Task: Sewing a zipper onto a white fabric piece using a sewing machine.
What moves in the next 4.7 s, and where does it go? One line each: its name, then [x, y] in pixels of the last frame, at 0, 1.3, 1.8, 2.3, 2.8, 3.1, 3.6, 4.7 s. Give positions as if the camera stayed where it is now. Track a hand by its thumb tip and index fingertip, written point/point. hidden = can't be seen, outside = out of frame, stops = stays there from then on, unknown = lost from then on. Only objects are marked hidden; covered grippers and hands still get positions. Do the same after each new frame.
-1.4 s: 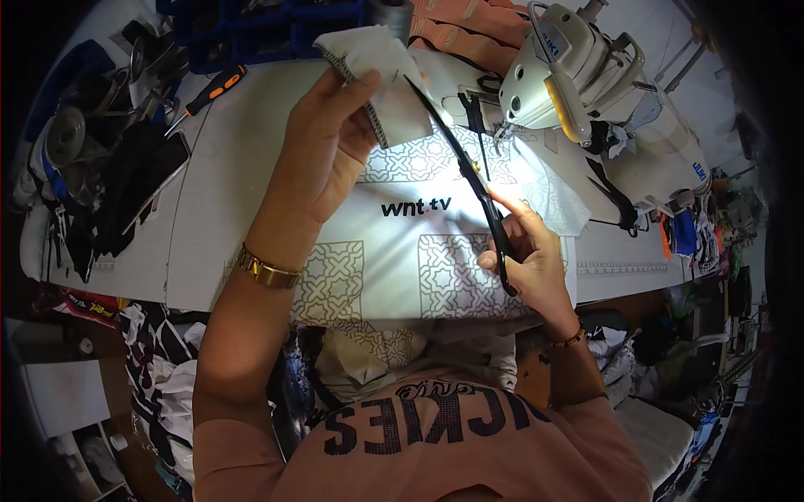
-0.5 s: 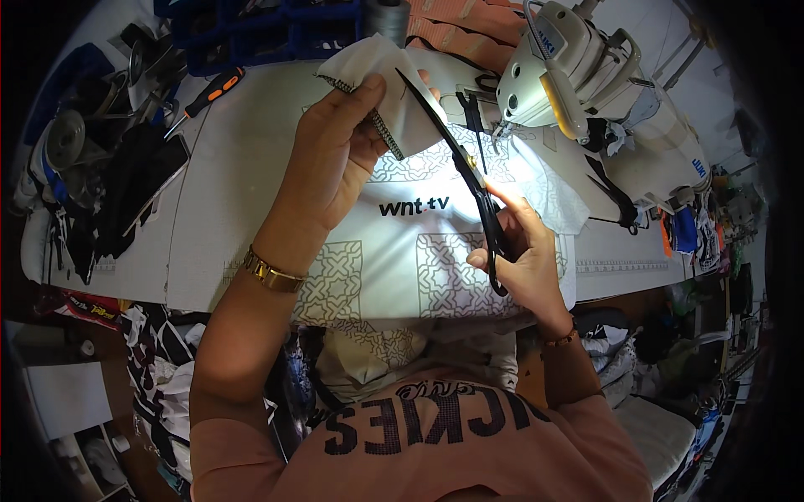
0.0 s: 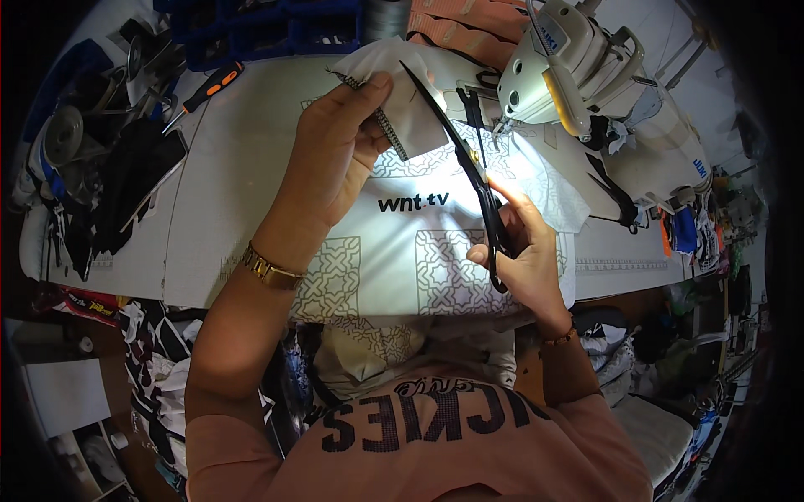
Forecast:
large black scissors: [470, 168] [471, 169] [472, 167] [485, 164] [537, 200] [518, 204] [517, 204] [612, 220]
white fabric strip with stitched edge: [404, 103] [407, 112] [411, 119] [404, 123] [417, 148] [426, 175] [417, 191] [398, 180]
left hand: [380, 72]/[390, 88] [379, 77]/[387, 94] [389, 80]/[397, 80] [389, 77]/[403, 77] [426, 114]/[432, 124] [444, 148]/[450, 150] [448, 161]/[442, 169] [421, 155]/[397, 158]
right hand: [463, 253]/[486, 176] [462, 255]/[486, 179] [462, 256]/[486, 179] [475, 242]/[494, 179] [524, 281]/[551, 197] [512, 286]/[531, 201] [515, 286]/[530, 206] [621, 246]/[620, 221]

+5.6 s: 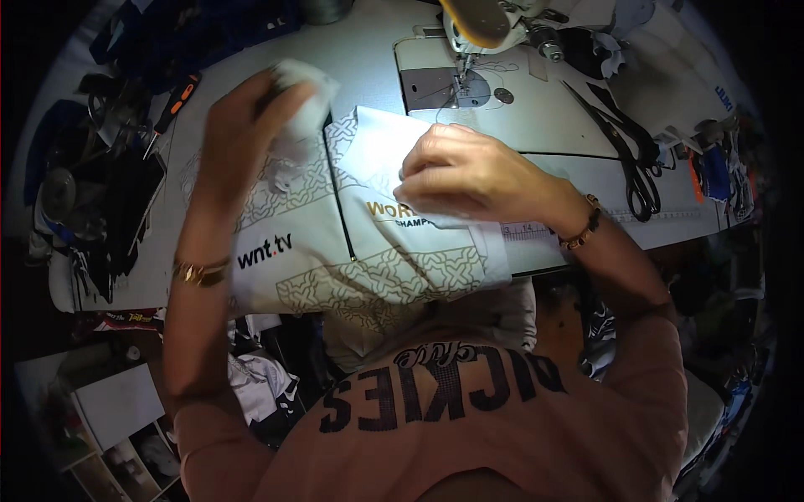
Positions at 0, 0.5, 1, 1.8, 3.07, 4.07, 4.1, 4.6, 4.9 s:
white fabric strip with stitched edge: [303, 113] [427, 118] [442, 137] [441, 123] [435, 111] [450, 118] stops
left hand: [305, 101]/[308, 101] [438, 91]/[438, 75] [448, 119]/[439, 82] [428, 127]/[425, 109] [382, 87]/[380, 85] [373, 102]/[371, 92] stops
right hand: [423, 204]/[412, 190] [454, 104]/[445, 83] [452, 108]/[445, 77] [472, 104]/[459, 86] [507, 112]/[497, 96] [527, 114]/[530, 103] [528, 115]/[530, 104] [533, 119]/[536, 109] [532, 112]/[541, 102]

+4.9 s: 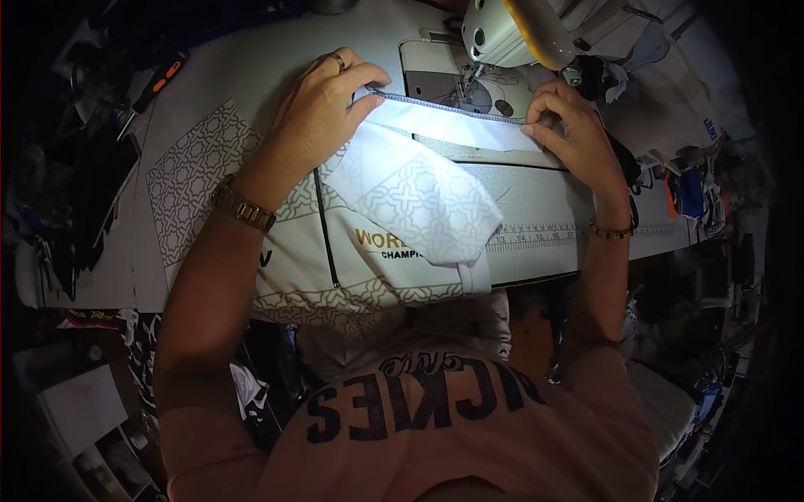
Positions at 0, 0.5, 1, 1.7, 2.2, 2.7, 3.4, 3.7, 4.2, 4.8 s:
white fabric strip with stitched edge: [450, 124] [452, 134] [421, 112] [467, 159] [448, 134] [454, 177] [461, 174] [456, 159] [458, 150] [458, 150]
white patterned garment panel with black zipper: [333, 233] [333, 233] [333, 233] [333, 233] [333, 233] [333, 233] [333, 233] [333, 233] [305, 287] [272, 365]
left hand: [374, 99]/[378, 84] [432, 133]/[440, 111] [385, 56]/[385, 69] [465, 147]/[457, 143] [401, 121]/[389, 123] [416, 204]/[406, 198] [448, 218]/[449, 152] [440, 172]/[436, 109] [324, 220]/[348, 135] [311, 215]/[306, 187]
right hand: [529, 126]/[539, 118] [502, 138]/[503, 129] [523, 128]/[510, 115] [499, 140]/[495, 123] [522, 117]/[522, 113] [488, 112]/[486, 103] [473, 145]/[456, 117] [474, 226]/[452, 203] [421, 249]/[404, 207] [399, 349]/[349, 293]

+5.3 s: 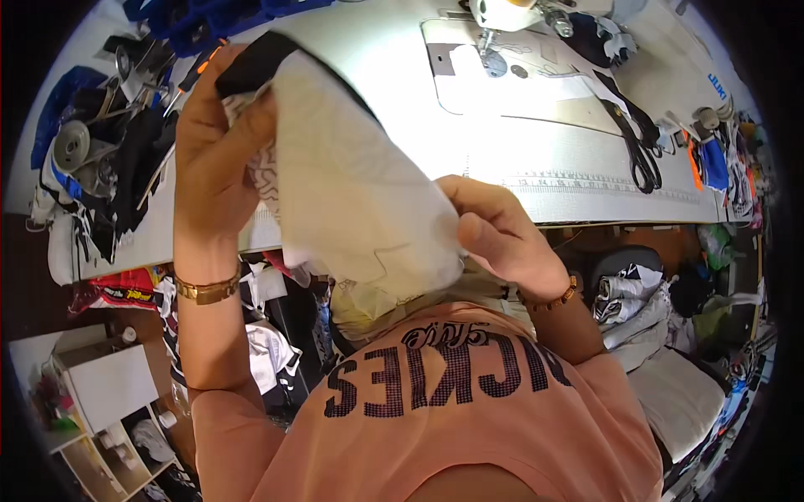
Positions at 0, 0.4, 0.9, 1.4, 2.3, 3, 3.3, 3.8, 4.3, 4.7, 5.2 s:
white fabric strip with stitched edge: [477, 107] [477, 107] [483, 120] [475, 125] stops
white patterned garment panel with black zipper: [352, 188] [401, 254] [408, 283] [471, 276] [428, 259] [421, 251] [452, 248] [442, 227] [273, 182] [408, 162] [424, 174]
left hand: [265, 109]/[266, 49] [367, 197]/[383, 158] [485, 154]/[474, 83] [469, 265]/[492, 207] [417, 239]/[409, 218] [384, 211]/[402, 187] [399, 217]/[409, 197] [398, 187]/[392, 175] [207, 32]/[223, 22] [447, 30]/[445, 21] [447, 68]/[451, 61]
right hand: [434, 219]/[390, 201] [452, 260]/[407, 267] [447, 314]/[416, 271] [479, 267]/[472, 225] [481, 260]/[463, 210] [501, 230]/[485, 190] [563, 203]/[549, 179] [540, 207]/[531, 197] [409, 279]/[352, 263] [524, 289]/[472, 181] [506, 298]/[482, 241]

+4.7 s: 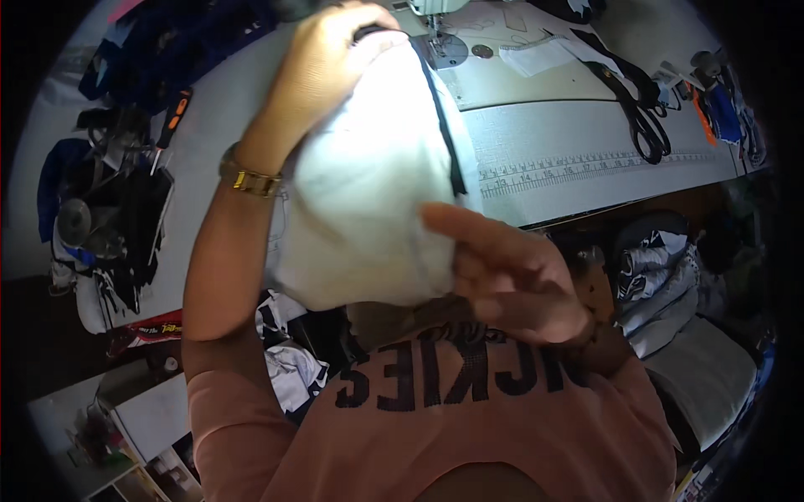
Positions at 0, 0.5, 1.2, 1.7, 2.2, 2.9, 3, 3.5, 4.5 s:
white patterned garment panel with black zipper: [371, 188] [397, 190] [395, 181] [395, 179] [397, 181] [398, 168] [400, 165] [402, 162] [410, 184]
left hand: [382, 30]/[379, 20] [402, 67]/[405, 58] [406, 69]/[399, 63] [407, 74]/[398, 67] [403, 97]/[411, 84] [411, 96]/[425, 82] [409, 92]/[423, 79] [414, 84]/[429, 71] [400, 157]/[415, 134]
right hand: [486, 330]/[420, 213] [498, 312]/[469, 251] [496, 313]/[474, 257] [504, 304]/[484, 256] [544, 276]/[514, 240] [485, 86]/[464, 74] [487, 83]/[465, 71] [489, 87]/[468, 80] [484, 81]/[461, 73]

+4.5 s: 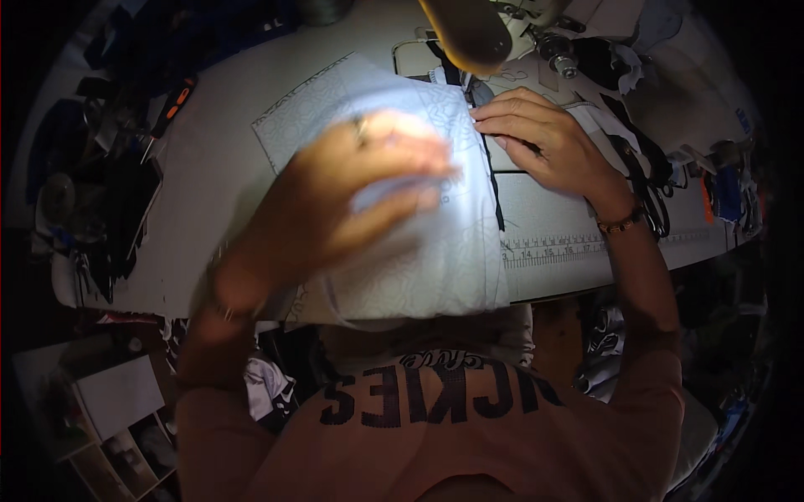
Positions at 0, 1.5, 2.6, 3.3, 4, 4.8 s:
white fabric strip with stitched edge: [438, 77] [438, 77] [447, 205] [466, 232] [460, 233] [460, 174]
white patterned garment panel with black zipper: [408, 232] [311, 141] [348, 136] [350, 137] [342, 135] [319, 121]
left hand: [407, 214]/[428, 192] [394, 97]/[410, 77] [447, 182]/[465, 159] [448, 188]/[468, 170] [455, 189]/[461, 183] [449, 144]/[460, 132]
right hand: [504, 138]/[483, 125] [505, 135]/[494, 126] [495, 268]/[452, 239] [539, 229]/[510, 207] [513, 170]/[495, 157] [505, 136]/[491, 123]

